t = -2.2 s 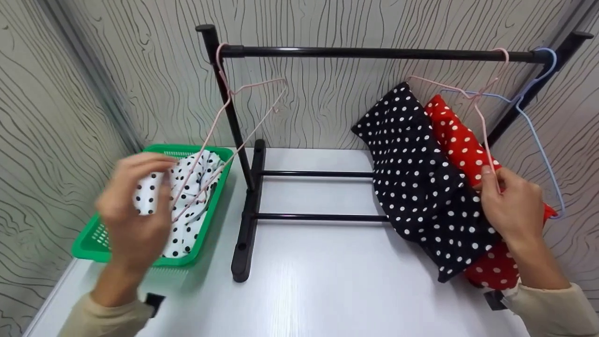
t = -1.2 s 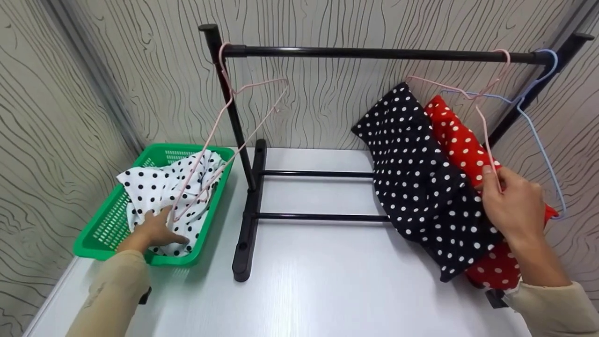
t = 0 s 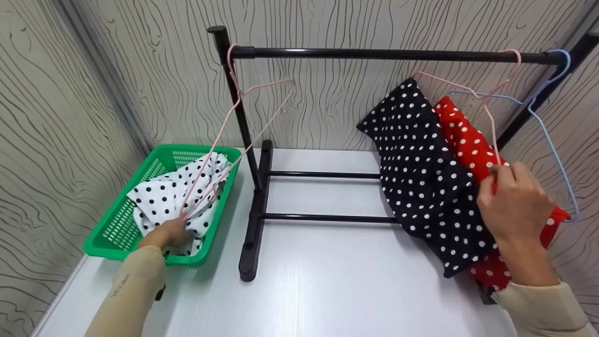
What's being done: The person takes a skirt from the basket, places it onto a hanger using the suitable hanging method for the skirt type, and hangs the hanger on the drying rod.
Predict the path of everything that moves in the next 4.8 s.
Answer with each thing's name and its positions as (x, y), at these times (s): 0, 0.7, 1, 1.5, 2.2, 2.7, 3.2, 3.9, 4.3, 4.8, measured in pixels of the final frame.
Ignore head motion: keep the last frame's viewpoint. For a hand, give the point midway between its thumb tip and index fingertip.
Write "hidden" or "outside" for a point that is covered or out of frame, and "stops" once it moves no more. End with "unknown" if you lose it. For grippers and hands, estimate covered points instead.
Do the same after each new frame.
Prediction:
white skirt with black polka dots: (182, 198) (182, 197) (182, 195) (169, 190) (147, 182) (131, 185) (116, 176) (173, 167) (194, 171) (218, 179)
left hand: (198, 232) (196, 224) (178, 210) (145, 196) (120, 199) (100, 207) (93, 212) (175, 230) (207, 236) (185, 182)
right hand: (501, 179) (487, 182) (468, 182) (386, 193) (260, 224) (208, 256) (174, 243) (191, 197) (210, 202) (228, 207)

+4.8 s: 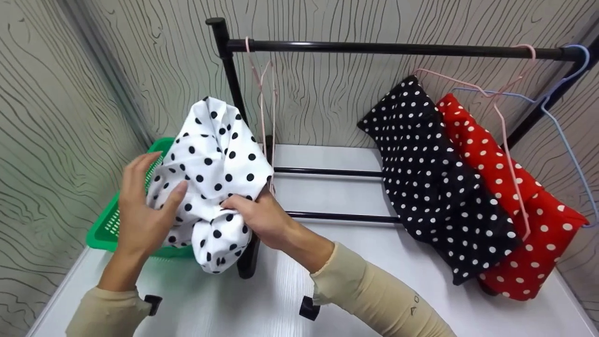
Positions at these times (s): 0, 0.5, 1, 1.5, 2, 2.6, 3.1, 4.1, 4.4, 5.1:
white skirt with black polka dots: (213, 178) (222, 191) (238, 192) (238, 185) (234, 173) (238, 176) (237, 173) (261, 168) (259, 178) (261, 176)
left hand: (183, 178) (207, 190) (228, 186) (211, 170) (193, 162) (198, 159) (197, 155) (261, 182) (257, 159) (258, 166)
right hand: (226, 205) (236, 220) (250, 203) (280, 179) (292, 179) (299, 169) (304, 162) (280, 161) (272, 170) (277, 165)

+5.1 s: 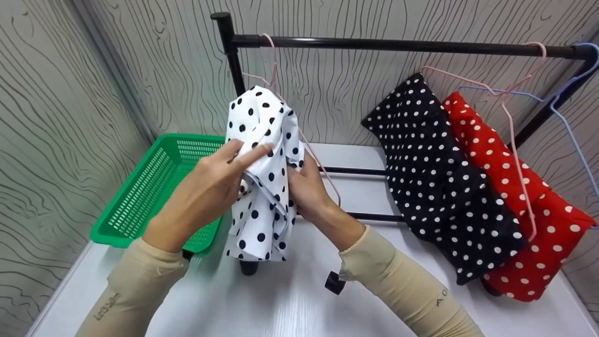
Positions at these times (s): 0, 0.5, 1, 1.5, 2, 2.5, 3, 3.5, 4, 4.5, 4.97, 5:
white skirt with black polka dots: (265, 173) (256, 177) (228, 156) (228, 148) (238, 156) (255, 160) (254, 170) (220, 170) (229, 174) (231, 174) (239, 173) (239, 173)
pink wire hanger: (273, 84) (273, 84) (273, 84) (273, 84) (273, 84) (273, 84) (273, 84) (273, 84) (284, 88) (288, 87) (299, 78) (299, 77)
left hand: (262, 163) (258, 158) (208, 109) (220, 109) (223, 138) (254, 164) (262, 178) (222, 166) (222, 172) (238, 164) (248, 155) (249, 155)
right hand: (281, 162) (277, 166) (270, 156) (246, 153) (280, 133) (279, 144) (278, 151) (307, 152) (347, 136) (345, 143) (353, 140) (355, 140)

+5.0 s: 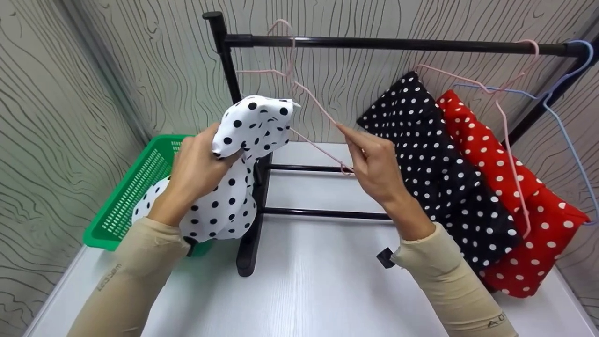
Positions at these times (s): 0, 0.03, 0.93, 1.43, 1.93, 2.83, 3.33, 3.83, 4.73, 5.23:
white skirt with black polka dots: (234, 173) (234, 173) (241, 173) (255, 179) (272, 188) (294, 199) (295, 207) (315, 191) (335, 181) (315, 179)
pink wire hanger: (290, 78) (290, 77) (307, 94) (324, 106) (338, 108) (303, 113) (314, 107) (335, 95) (342, 97) (334, 100)
left hand: (243, 156) (244, 156) (254, 156) (276, 158) (289, 148) (323, 152) (334, 163) (326, 158) (343, 194) (312, 139)
right hand: (348, 139) (349, 139) (369, 164) (375, 187) (377, 194) (350, 202) (358, 195) (375, 187) (381, 186) (378, 191)

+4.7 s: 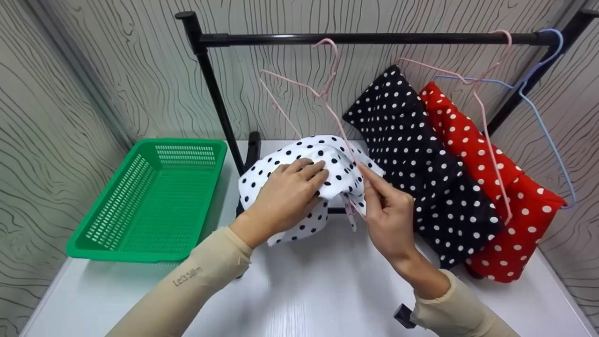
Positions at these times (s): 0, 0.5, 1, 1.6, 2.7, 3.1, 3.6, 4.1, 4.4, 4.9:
white skirt with black polka dots: (323, 178) (302, 178) (281, 187) (292, 193) (293, 188) (298, 186) (294, 186) (297, 190) (299, 195) (302, 200)
pink wire hanger: (322, 96) (314, 100) (303, 109) (295, 117) (317, 114) (323, 114) (345, 100) (336, 113) (333, 116) (345, 113)
left hand: (331, 191) (297, 137) (256, 130) (273, 143) (268, 125) (265, 124) (252, 117) (255, 123) (262, 117) (263, 127)
right hand: (368, 181) (365, 187) (362, 195) (359, 199) (383, 202) (391, 201) (403, 192) (398, 196) (400, 196) (401, 189)

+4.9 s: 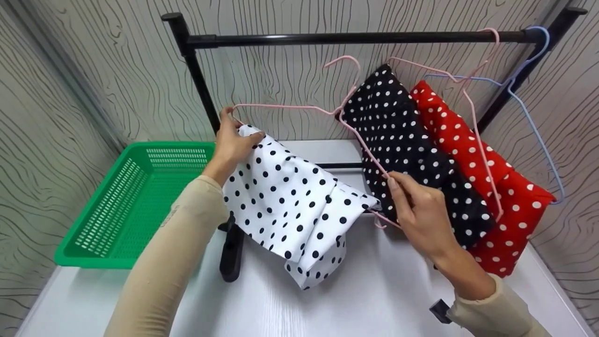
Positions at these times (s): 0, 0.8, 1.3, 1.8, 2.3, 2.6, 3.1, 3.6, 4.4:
white skirt with black polka dots: (296, 201) (306, 207) (305, 206) (311, 197) (310, 211) (312, 220) (317, 226) (320, 227) (302, 190)
pink wire hanger: (337, 113) (358, 129) (360, 127) (382, 121) (374, 126) (359, 133) (352, 132) (353, 138) (313, 96)
left hand: (255, 128) (266, 135) (265, 134) (256, 121) (268, 155) (272, 168) (261, 200) (258, 202) (235, 192)
right hand: (394, 188) (385, 171) (388, 164) (409, 157) (403, 158) (394, 161) (386, 157) (363, 153) (383, 148)

